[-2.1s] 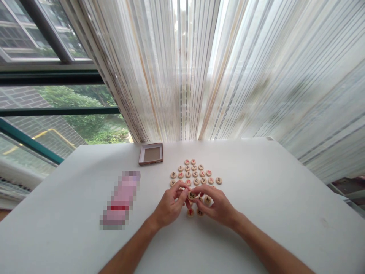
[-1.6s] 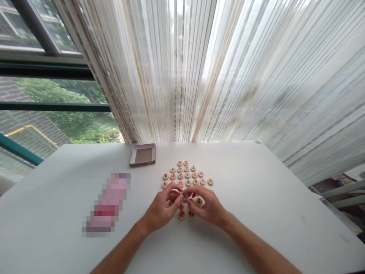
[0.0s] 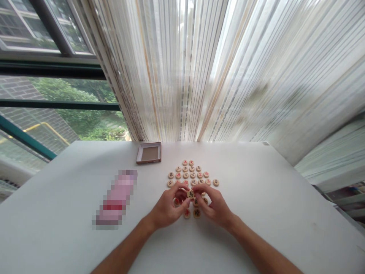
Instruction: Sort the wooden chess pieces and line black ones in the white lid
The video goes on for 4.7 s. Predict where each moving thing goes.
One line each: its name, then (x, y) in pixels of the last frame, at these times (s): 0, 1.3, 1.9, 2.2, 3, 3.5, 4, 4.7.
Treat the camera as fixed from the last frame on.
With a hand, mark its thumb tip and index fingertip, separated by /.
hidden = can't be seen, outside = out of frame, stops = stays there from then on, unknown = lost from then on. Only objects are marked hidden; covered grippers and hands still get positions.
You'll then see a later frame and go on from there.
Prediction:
round wooden chess piece with black character: (190, 195) (189, 194) (190, 195) (191, 200) (191, 200) (162, 175) (161, 183) (162, 183)
left hand: (191, 200)/(190, 193) (187, 193)/(188, 192) (191, 203)/(191, 194) (193, 208)/(194, 198) (193, 207)/(194, 196) (165, 180)/(163, 174) (163, 185)/(162, 181) (164, 187)/(164, 181)
right hand: (197, 196)/(193, 192) (193, 199)/(190, 193) (195, 197)/(193, 193) (192, 199)/(197, 199) (194, 198)/(195, 198) (210, 179)/(208, 176) (225, 163)/(224, 163) (223, 164)/(222, 164)

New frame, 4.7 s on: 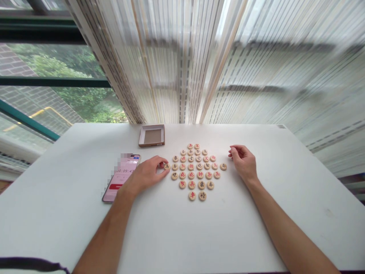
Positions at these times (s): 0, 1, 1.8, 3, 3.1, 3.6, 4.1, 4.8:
white box lid: (152, 135) (152, 135) (152, 135) (152, 135) (152, 135) (152, 135) (153, 135) (176, 120)
shallow brown cardboard box: (152, 137) (152, 137) (152, 137) (152, 137) (152, 137) (152, 137) (153, 136) (176, 122)
left hand: (168, 169)/(168, 164) (168, 169)/(168, 165) (168, 170)/(168, 164) (168, 170)/(168, 164) (168, 170)/(168, 164) (160, 156)/(164, 152) (160, 143)/(161, 139) (182, 136)/(184, 135)
right hand: (231, 147)/(231, 148) (231, 148)/(230, 148) (231, 148)/(230, 148) (222, 161)/(224, 162) (222, 161)/(224, 162) (223, 155)/(225, 160) (224, 153)/(225, 158) (229, 148)/(226, 148)

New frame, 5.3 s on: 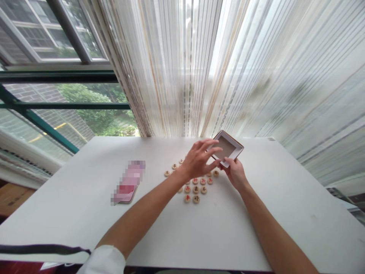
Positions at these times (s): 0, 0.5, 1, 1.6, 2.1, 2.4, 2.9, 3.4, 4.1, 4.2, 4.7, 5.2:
white box lid: (226, 148) (223, 151) (224, 155) (225, 155) (238, 151) (230, 150) (227, 152) (224, 151) (204, 159) (199, 164) (195, 209) (193, 242)
shallow brown cardboard box: (226, 149) (222, 151) (221, 154) (219, 154) (212, 147) (182, 137) (175, 144) stops
left hand: (220, 161)/(221, 148) (215, 156)/(214, 144) (219, 164)/(218, 137) (219, 162)/(219, 141) (206, 149)/(200, 132) (174, 137)/(170, 130) (170, 142)/(169, 141) (172, 147)/(168, 141) (196, 185)/(190, 145) (192, 191)/(187, 148) (184, 235)/(182, 183) outside/(181, 217)
right hand: (224, 156)/(224, 157) (227, 154)/(228, 155) (230, 154)/(227, 160) (231, 154)/(234, 157) (243, 151)/(245, 158) (236, 152)/(238, 159) (234, 152)/(237, 158) (234, 153)/(236, 157) (214, 157)/(215, 154) (209, 161)/(210, 157) (210, 208)/(212, 186) (210, 239)/(205, 214)

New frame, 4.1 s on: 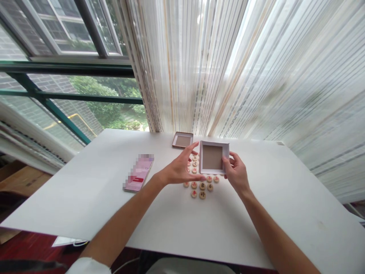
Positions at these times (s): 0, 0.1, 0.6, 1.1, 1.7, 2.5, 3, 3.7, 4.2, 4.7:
white box lid: (214, 158) (209, 162) (204, 204) (199, 235) (199, 229) stops
round wooden chess piece with black general character: (202, 195) (202, 195) (202, 195) (202, 195) (202, 195) (202, 195) (202, 195) (214, 197) (218, 197) (219, 198)
left hand: (205, 181)/(202, 143) (202, 187)/(198, 146) (192, 227)/(193, 179) (185, 266)/(189, 210) (187, 252)/(186, 203) (182, 225)/(187, 205) (184, 226)/(187, 203) (184, 225)/(187, 203) (184, 220)/(185, 200) (185, 216)/(186, 199)
right hand: (223, 156)/(224, 154) (218, 160)/(219, 156) (218, 205)/(219, 184) (215, 234)/(211, 211) (219, 223)/(213, 214) (217, 221)/(211, 207) (215, 213)/(208, 197) (220, 210)/(212, 198) (220, 204)/(217, 195) (221, 204)/(218, 198)

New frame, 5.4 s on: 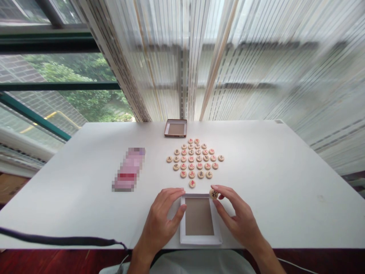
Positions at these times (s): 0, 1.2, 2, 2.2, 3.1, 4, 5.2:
round wooden chess piece with black general character: (214, 194) (200, 206) (203, 201) (203, 201) (202, 206) (204, 202) (186, 201)
left hand: (183, 204)/(186, 194) (190, 215)/(193, 204) (183, 207)/(185, 195) (182, 207)/(184, 196) (197, 209)/(202, 202) (180, 211)/(187, 199) (182, 211)/(186, 196)
right hand: (218, 201)/(213, 188) (205, 213)/(201, 201) (207, 206)/(204, 196) (207, 207)/(203, 198) (207, 211)/(198, 202) (209, 206)/(202, 199) (192, 204)/(185, 201)

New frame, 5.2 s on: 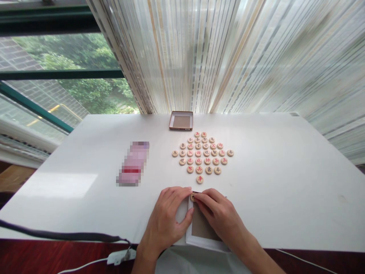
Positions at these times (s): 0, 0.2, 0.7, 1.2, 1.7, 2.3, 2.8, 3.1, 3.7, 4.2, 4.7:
left hand: (189, 207)/(194, 192) (190, 208)/(193, 193) (192, 209)/(192, 193) (191, 208)/(192, 192) (191, 209)/(193, 194) (191, 208)/(192, 193) (191, 208)/(192, 193) (186, 205)/(193, 194) (187, 207)/(197, 200) (186, 197)/(193, 185) (208, 139)/(207, 139)
right hand: (200, 200)/(193, 197) (201, 206)/(194, 204) (200, 207)/(193, 202) (200, 212)/(194, 208) (200, 210)/(194, 207) (200, 211)/(193, 206) (199, 210)/(194, 207) (200, 210)/(193, 206) (225, 175)/(216, 171) (226, 147)/(221, 145) (240, 140)/(235, 138)

